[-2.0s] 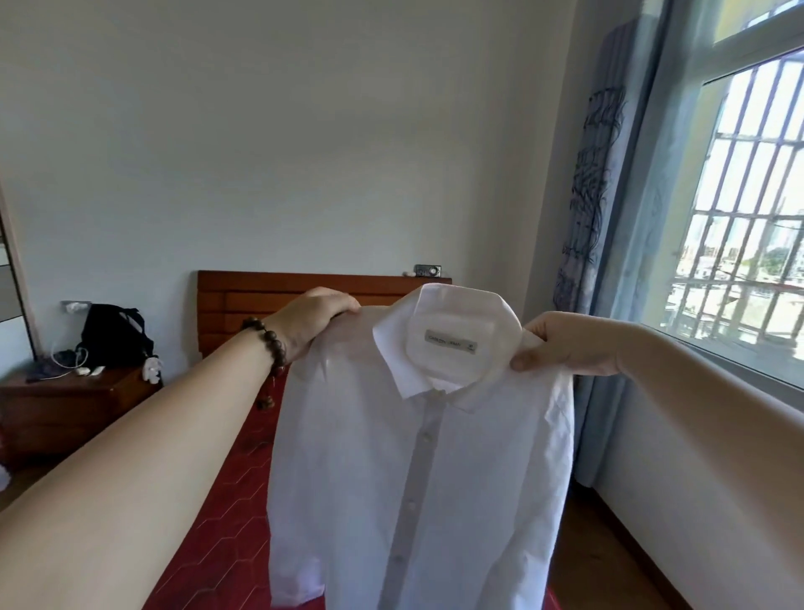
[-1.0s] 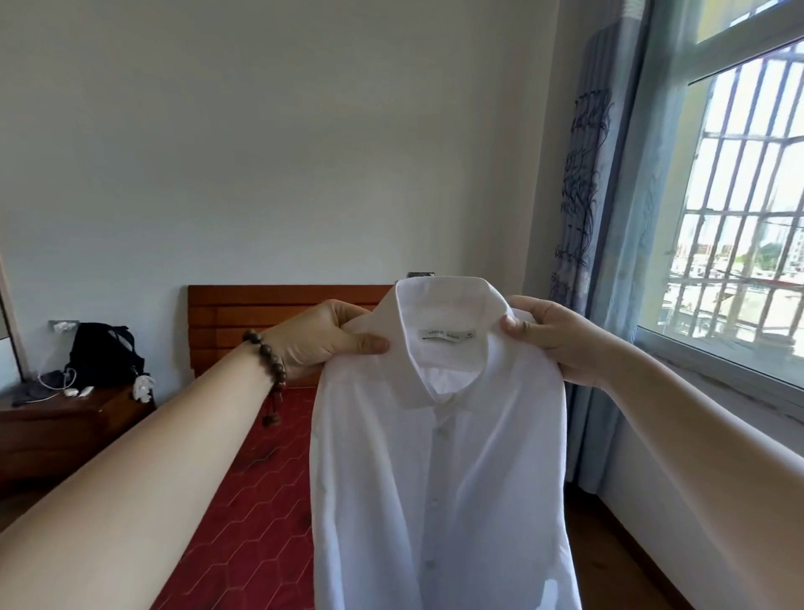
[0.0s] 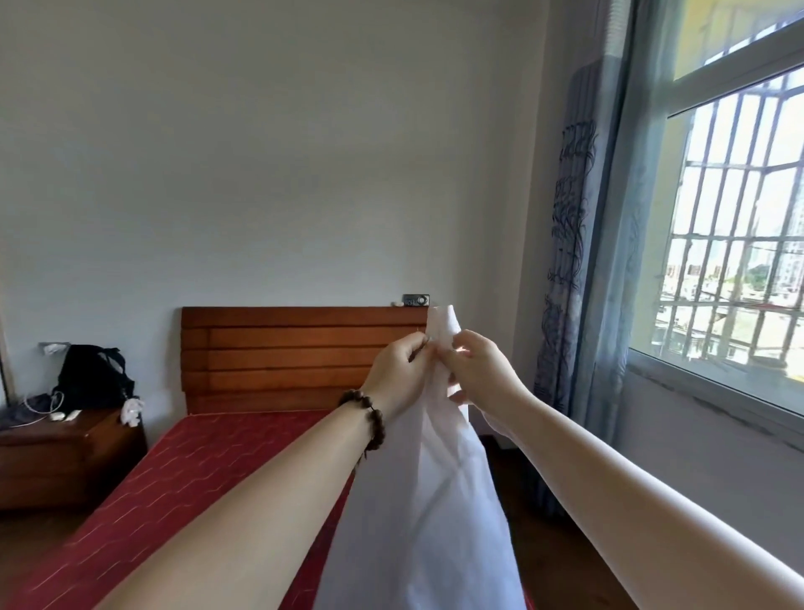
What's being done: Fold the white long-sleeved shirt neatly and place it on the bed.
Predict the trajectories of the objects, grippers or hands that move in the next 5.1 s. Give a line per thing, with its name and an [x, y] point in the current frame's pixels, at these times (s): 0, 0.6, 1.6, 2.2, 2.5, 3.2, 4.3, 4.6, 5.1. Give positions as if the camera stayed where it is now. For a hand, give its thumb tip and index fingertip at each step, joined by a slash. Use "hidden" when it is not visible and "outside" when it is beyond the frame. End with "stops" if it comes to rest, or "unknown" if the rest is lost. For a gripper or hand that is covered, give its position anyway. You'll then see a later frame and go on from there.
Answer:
white long-sleeved shirt: [427, 503] [401, 501] [405, 504] [365, 528] [341, 532] [338, 563] outside outside outside
left hand: [432, 340]/[428, 367] [441, 379]/[447, 370] [370, 389]/[363, 394] [346, 411]/[354, 409] [308, 413]/[317, 428] [303, 432]/[308, 435] outside outside outside
right hand: [439, 346]/[441, 361] [447, 363]/[449, 347] [462, 340]/[463, 336] [460, 362]/[463, 361] [433, 357]/[448, 375] [452, 380]/[442, 375] [707, 529]/[687, 500] [740, 568]/[699, 534] [515, 569]/[517, 558]

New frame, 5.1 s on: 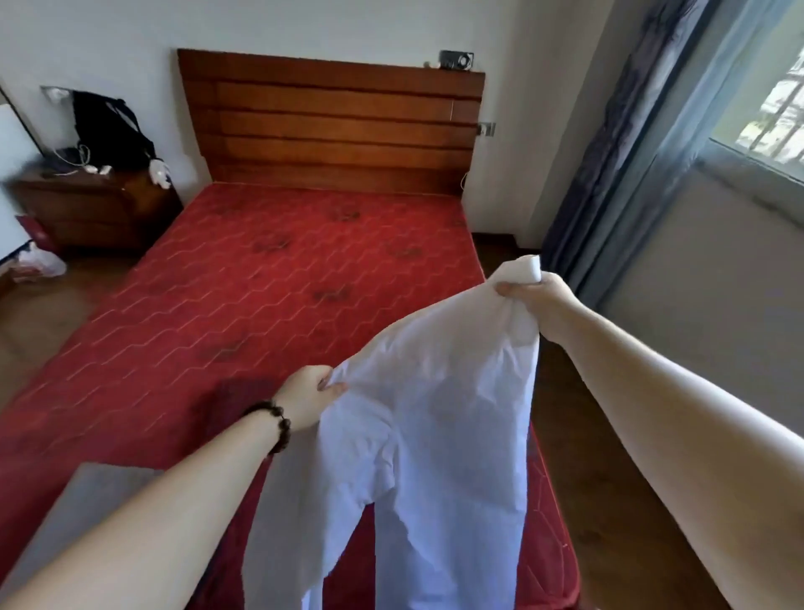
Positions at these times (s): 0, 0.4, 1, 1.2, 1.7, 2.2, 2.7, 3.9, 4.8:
white long-sleeved shirt: [433, 447] [411, 431] [408, 412] [409, 410] [410, 398] [418, 401] [413, 407] [410, 432] [411, 443]
left hand: [346, 386]/[325, 399] [356, 383]/[339, 393] [365, 366]/[351, 362] [373, 369]/[361, 365] [388, 342]/[379, 335] [412, 369]/[404, 352] [411, 368]/[403, 352] [414, 451]/[401, 431] [406, 476]/[408, 460]
right hand: [491, 288]/[496, 283] [459, 329]/[463, 329] [440, 351]/[454, 343] [434, 370]/[448, 363] [430, 353]/[443, 341] [431, 342]/[435, 331] [424, 376]/[425, 364] [419, 405]/[423, 388] [429, 485]/[429, 463]

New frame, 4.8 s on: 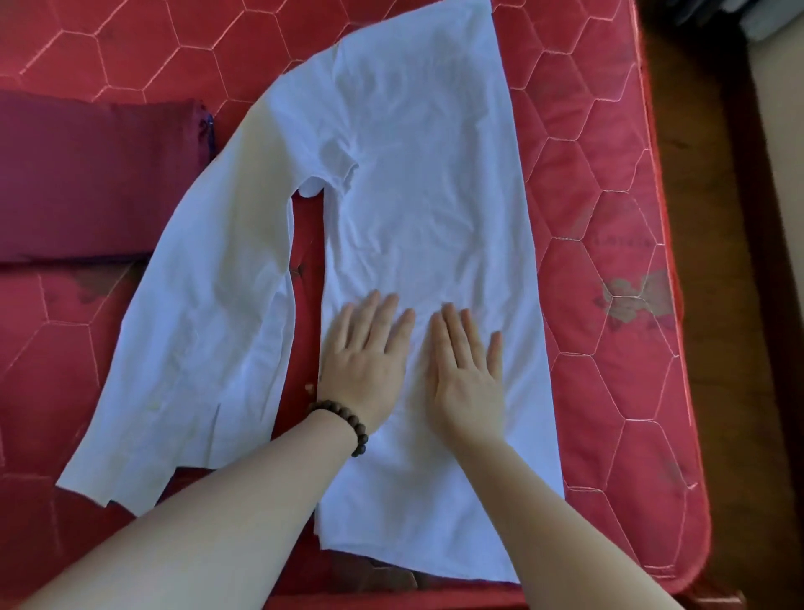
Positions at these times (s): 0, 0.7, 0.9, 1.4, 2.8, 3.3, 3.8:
white long-sleeved shirt: [408, 277] [406, 305] [409, 310] [410, 313] [421, 223] [422, 203] [415, 277]
left hand: [394, 343]/[399, 311] [369, 457]/[352, 398] [371, 484]/[357, 422] [393, 407]/[396, 381] [416, 158]/[396, 116] [415, 162]/[399, 122] [408, 175]/[401, 148]
right hand: [440, 360]/[444, 317] [491, 460]/[515, 413] [419, 494]/[423, 437] [437, 423]/[432, 388] [415, 114]/[404, 83] [429, 78]/[427, 56] [433, 214]/[429, 181]

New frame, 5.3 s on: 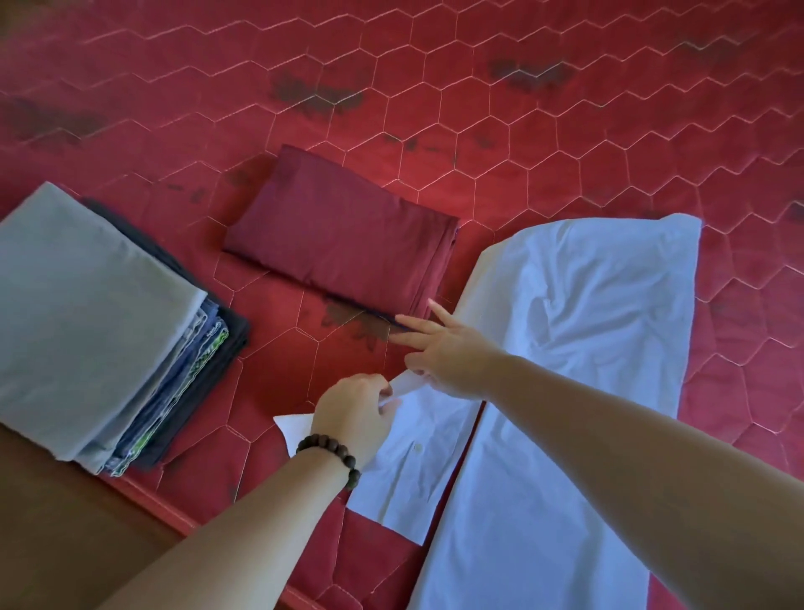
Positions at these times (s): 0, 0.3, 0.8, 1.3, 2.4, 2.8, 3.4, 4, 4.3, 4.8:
white long-sleeved shirt: [553, 421] [559, 430] [571, 439] [570, 417] [532, 287] [540, 291] [558, 305] [564, 305] [567, 323] [571, 403]
left hand: [397, 387]/[389, 385] [405, 392]/[404, 406] [429, 441]/[404, 415] [458, 426]/[419, 382] [292, 202]/[262, 197] [251, 190]/[233, 190] [354, 260]/[337, 227] [297, 209]/[283, 197] [357, 258]/[350, 216] [547, 429]/[530, 399]
right hand: [417, 366]/[412, 369] [462, 364]/[444, 368] [574, 423]/[562, 411] [470, 376]/[430, 355] [424, 206]/[463, 204] [383, 235]/[387, 226] [471, 245]/[477, 221] [471, 232]/[485, 223] [461, 258]/[479, 233] [584, 369]/[586, 344]

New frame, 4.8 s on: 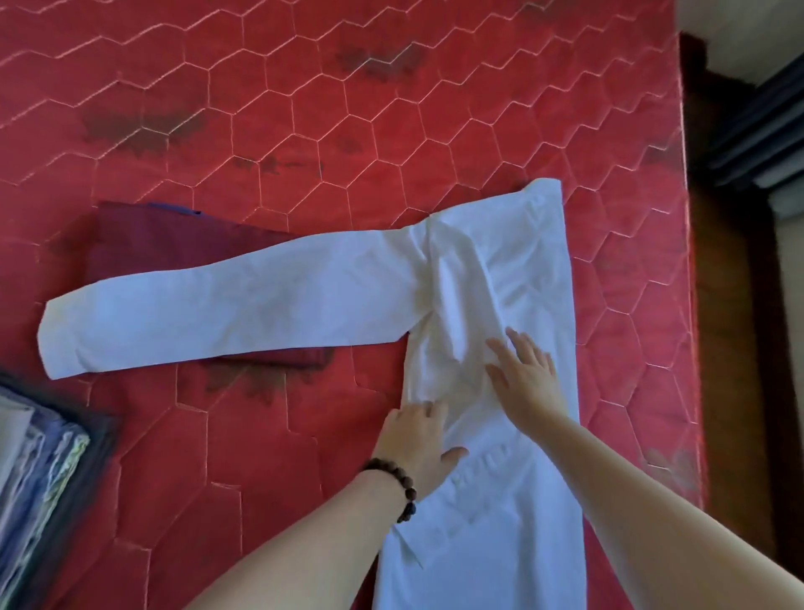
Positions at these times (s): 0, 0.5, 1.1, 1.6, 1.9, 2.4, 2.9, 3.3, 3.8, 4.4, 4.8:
white long-sleeved shirt: [484, 402] [481, 431] [402, 329] [375, 319] [369, 312] [422, 332] [488, 367] [524, 387] [511, 372] [497, 362] [489, 366]
left hand: [463, 438]/[444, 409] [359, 390]/[343, 408] [110, 301]/[63, 314] [91, 306]/[52, 326] [70, 298]/[16, 315] [32, 267]/outside [294, 79]/[309, 89] [450, 350]/[430, 277] [453, 333]/[464, 287] [445, 346]/[435, 303] [476, 288]/[470, 254]
right hand: [489, 363]/[489, 336] [472, 357]/[489, 353] [276, 244]/[282, 250] [261, 248]/[269, 249] [214, 273]/[224, 254] [383, 291]/[402, 265] [346, 222]/[333, 256] [770, 261]/[755, 212] [628, 368]/[639, 326] [562, 281]/[564, 272] [488, 298]/[488, 267]

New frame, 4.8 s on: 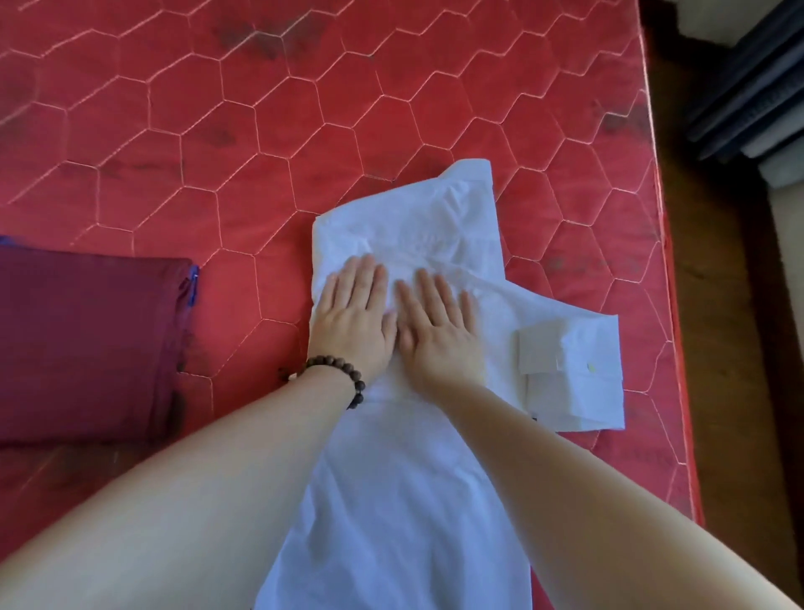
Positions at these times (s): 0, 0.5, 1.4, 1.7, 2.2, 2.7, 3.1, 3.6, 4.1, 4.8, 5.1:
white long-sleeved shirt: [408, 409] [412, 409] [414, 411] [405, 414] [404, 408] [400, 413] [401, 414] [410, 407] [395, 397] [389, 403] [393, 404]
left hand: [386, 307]/[379, 263] [418, 320]/[405, 271] [406, 308]/[408, 308] [341, 325]/[331, 325] [292, 331]/[284, 335] [276, 323]/[287, 313] [338, 347]/[358, 303] [324, 397]/[340, 376] [296, 441]/[301, 420] [259, 395]/[269, 344] [252, 363]/[276, 320]
right hand: [402, 319]/[402, 279] [547, 319]/[558, 320] [536, 317]/[540, 277] [485, 349]/[505, 307] [439, 350]/[456, 303] [355, 360]/[376, 281] [365, 357]/[366, 284] [346, 250]/[356, 236] [307, 249]/[326, 250] [397, 298]/[397, 262] [396, 297]/[413, 272]

